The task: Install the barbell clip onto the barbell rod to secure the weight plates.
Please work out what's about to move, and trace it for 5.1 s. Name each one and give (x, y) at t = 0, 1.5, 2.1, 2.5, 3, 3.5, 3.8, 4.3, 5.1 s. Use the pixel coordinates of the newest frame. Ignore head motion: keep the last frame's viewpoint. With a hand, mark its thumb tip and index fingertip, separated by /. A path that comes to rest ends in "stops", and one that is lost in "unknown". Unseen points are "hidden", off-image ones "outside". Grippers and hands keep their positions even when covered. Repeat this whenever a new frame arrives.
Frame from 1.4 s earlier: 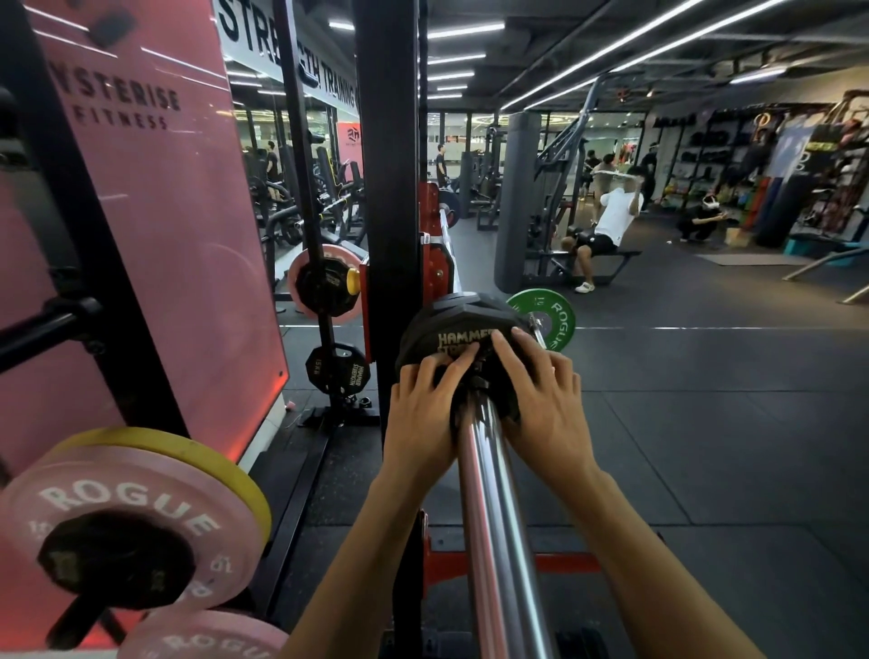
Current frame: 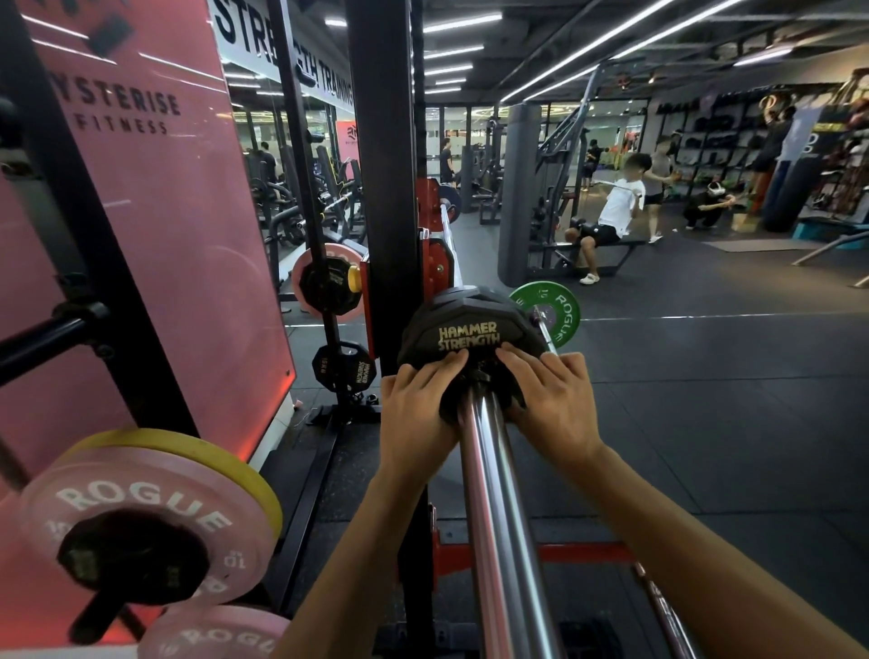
black barbell clip: (478, 379) (485, 406) (485, 406) (485, 406) hidden hidden hidden hidden hidden
left hand: (465, 392)/(456, 351) outside/(465, 617) unknown
right hand: (502, 378)/(508, 351) outside/(622, 579) unknown

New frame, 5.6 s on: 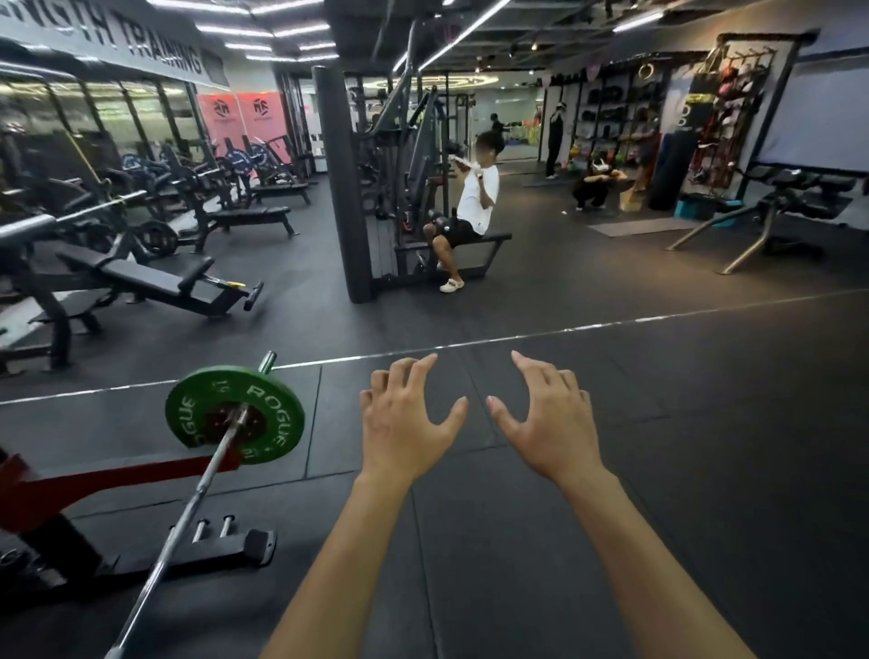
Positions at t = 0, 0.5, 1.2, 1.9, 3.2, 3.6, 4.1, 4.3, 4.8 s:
left hand: (462, 391)/(431, 347) (399, 291)/(376, 273) (387, 229)/(368, 218) (335, 212)/(320, 206) (212, 199)/(196, 199) (166, 202)/(148, 202) (96, 207)/(77, 207) (65, 211)/(45, 212) outside
right hand: (491, 388)/(516, 344) (413, 288)/(424, 263) (403, 227)/(409, 214) (348, 211)/(351, 201) (220, 202)/(217, 197) (172, 203)/(166, 198) (97, 207)/(85, 203) (66, 211)/(52, 207) outside

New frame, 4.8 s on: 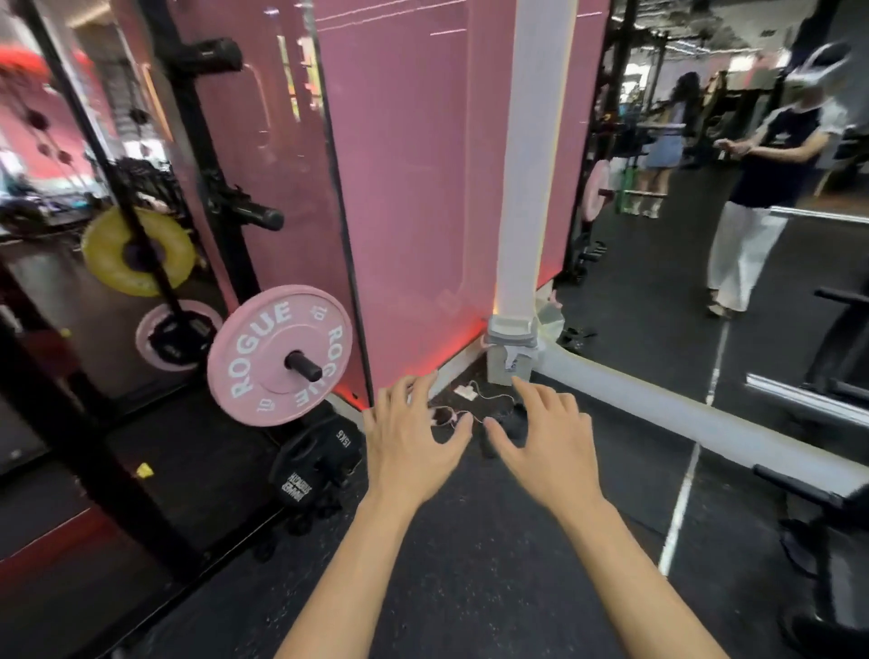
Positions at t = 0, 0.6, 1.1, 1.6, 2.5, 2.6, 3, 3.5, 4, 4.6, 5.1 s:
black barbell clip: (228, 207) (228, 207) (228, 207) (228, 207) (237, 206) (242, 207) (270, 225) (293, 276) (137, 389) outside outside
left hand: (464, 405)/(433, 366) (374, 316)/(344, 301) (300, 264)/(270, 253) (254, 226)/(216, 216) (245, 217)/(216, 195) (249, 217)/(220, 197) (276, 238)/(245, 209) (305, 290)/(267, 259) (163, 416)/(65, 389) outside outside
right hand: (487, 411)/(510, 372) (390, 313)/(394, 287) (321, 264)/(321, 243) (267, 226)/(266, 203) (261, 209)/(249, 190) (269, 210)/(256, 191) (283, 239)/(280, 200) (314, 290)/(299, 249) (179, 412)/(125, 351) outside outside

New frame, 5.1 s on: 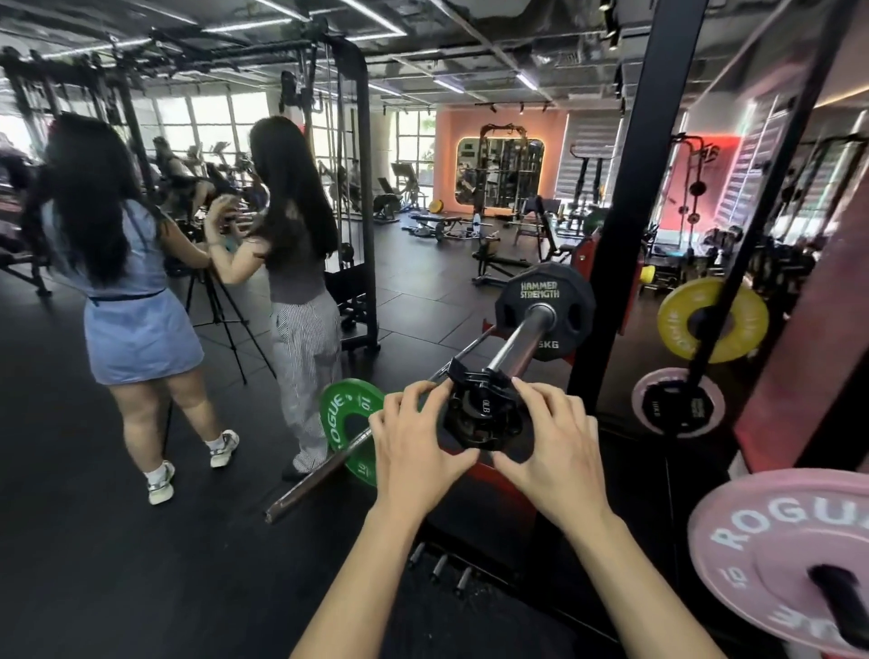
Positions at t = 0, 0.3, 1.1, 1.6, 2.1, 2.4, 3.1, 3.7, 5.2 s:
black barbell clip: (483, 406) (473, 406) (498, 364) (533, 321) (537, 314) (538, 313) (535, 314) (535, 311) (511, 304)
left hand: (481, 449)/(449, 386) (470, 440)/(447, 387) (495, 397)/(487, 346) (524, 337)/(516, 312) (528, 328)/(522, 305) (525, 334)/(538, 284) (524, 330)/(536, 294) (528, 330)/(535, 292) (501, 390)/(499, 323)
right hand: (488, 455)/(515, 380) (480, 450)/(506, 382) (500, 398)/(539, 355) (537, 351)/(559, 317) (544, 343)/(563, 310) (543, 337)/(559, 300) (543, 337)/(557, 297) (547, 337)/(554, 297) (519, 392)/(552, 342)

